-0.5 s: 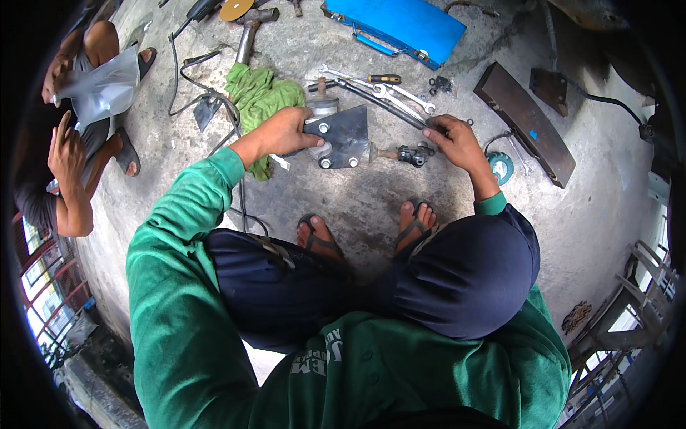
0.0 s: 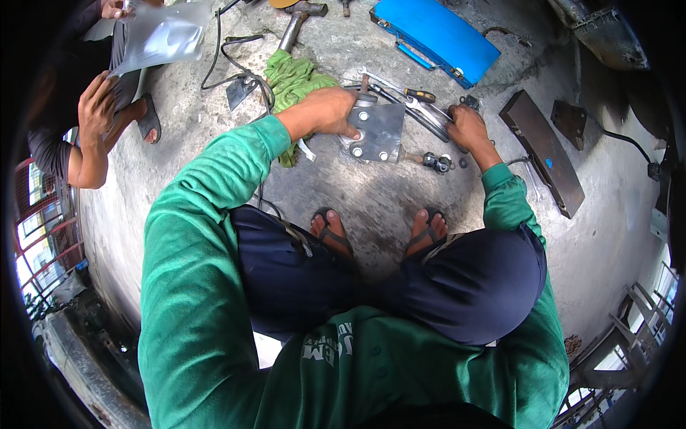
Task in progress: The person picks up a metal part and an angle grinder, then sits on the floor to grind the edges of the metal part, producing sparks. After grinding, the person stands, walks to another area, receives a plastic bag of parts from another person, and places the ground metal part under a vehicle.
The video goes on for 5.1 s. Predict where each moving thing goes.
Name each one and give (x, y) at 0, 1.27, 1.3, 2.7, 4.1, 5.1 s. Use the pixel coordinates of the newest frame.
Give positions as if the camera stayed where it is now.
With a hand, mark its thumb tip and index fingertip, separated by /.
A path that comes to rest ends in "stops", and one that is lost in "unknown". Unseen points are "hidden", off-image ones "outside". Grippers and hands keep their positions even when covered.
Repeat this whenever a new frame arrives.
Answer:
silver combination wrench: (431, 109) (396, 120) (396, 121) (406, 165) (386, 155) (413, 100)
left hand: (355, 135)/(346, 109) (361, 139)/(354, 112) (362, 139)/(356, 112) (370, 133)/(358, 108) (371, 133)/(355, 112) (360, 81)/(337, 88)
right hand: (455, 124)/(456, 117) (408, 126)/(419, 120) (408, 128)/(420, 121) (411, 170)/(427, 178) (390, 163)/(411, 158) (462, 101)/(471, 80)

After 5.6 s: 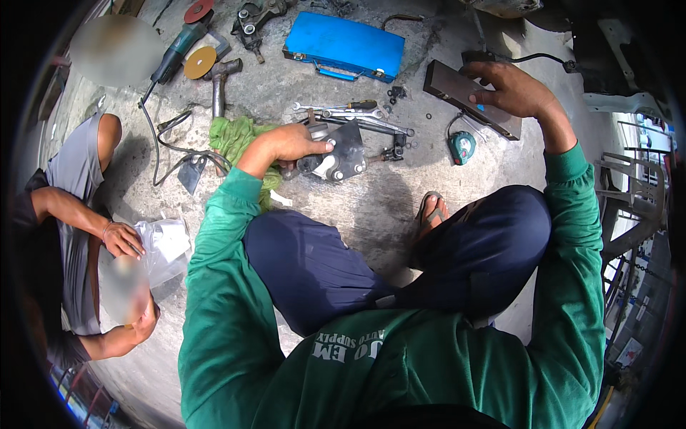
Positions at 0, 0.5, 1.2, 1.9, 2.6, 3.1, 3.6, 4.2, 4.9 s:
metal steering gearbox with bolted plate: (333, 153) (332, 153) (388, 96) (491, 90) (584, 77) (544, 31) (499, 26) outside outside
left hand: (328, 143)/(300, 156) (318, 148)/(311, 158) (373, 51)/(364, 68) (517, 35)/(484, 43) (589, 125)/(563, 94) (572, 47)/(553, 35) (518, 30)/(499, 17) outside outside
right hand: (470, 96)/(461, 70) (366, 90)/(368, 80) (408, 79)/(398, 63) (489, 45)/(479, 41) (634, 98)/(628, 86) (592, 49)/(588, 44) (540, 23)/(517, 18) (513, 4)/outside outside

